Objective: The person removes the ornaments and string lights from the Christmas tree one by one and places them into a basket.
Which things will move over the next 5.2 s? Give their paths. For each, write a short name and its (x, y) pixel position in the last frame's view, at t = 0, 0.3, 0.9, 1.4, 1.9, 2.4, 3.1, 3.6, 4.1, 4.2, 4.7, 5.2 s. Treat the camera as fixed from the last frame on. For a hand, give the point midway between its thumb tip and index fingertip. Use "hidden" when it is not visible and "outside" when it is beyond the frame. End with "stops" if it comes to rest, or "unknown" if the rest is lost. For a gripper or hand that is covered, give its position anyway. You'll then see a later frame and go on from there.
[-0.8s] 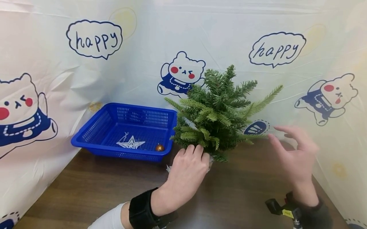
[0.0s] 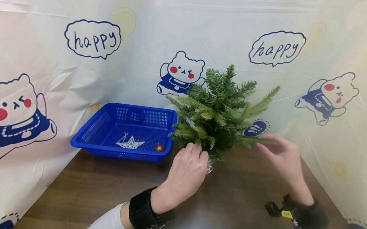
wire string lights with clear battery box: (209, 167) (207, 167) (210, 167) (209, 165) (209, 163) (204, 166) (205, 164) (202, 167) (205, 179) (204, 180) (208, 204) (205, 192)
left hand: (193, 160) (193, 159) (196, 156) (196, 159) (199, 152) (206, 153) (205, 151) (204, 153) (215, 173) (215, 178) (214, 205) (203, 198)

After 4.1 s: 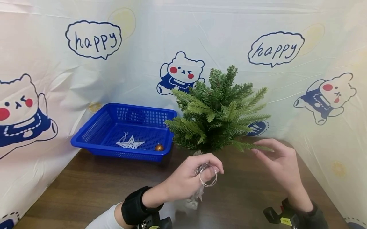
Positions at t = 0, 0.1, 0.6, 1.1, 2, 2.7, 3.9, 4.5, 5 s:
wire string lights with clear battery box: (205, 178) (204, 179) (208, 202) (205, 190) (167, 161) (137, 138) (126, 115) (121, 130) (120, 137)
left hand: (215, 172) (214, 177) (213, 203) (203, 197) (174, 160) (142, 127) (130, 94) (128, 109) (121, 124)

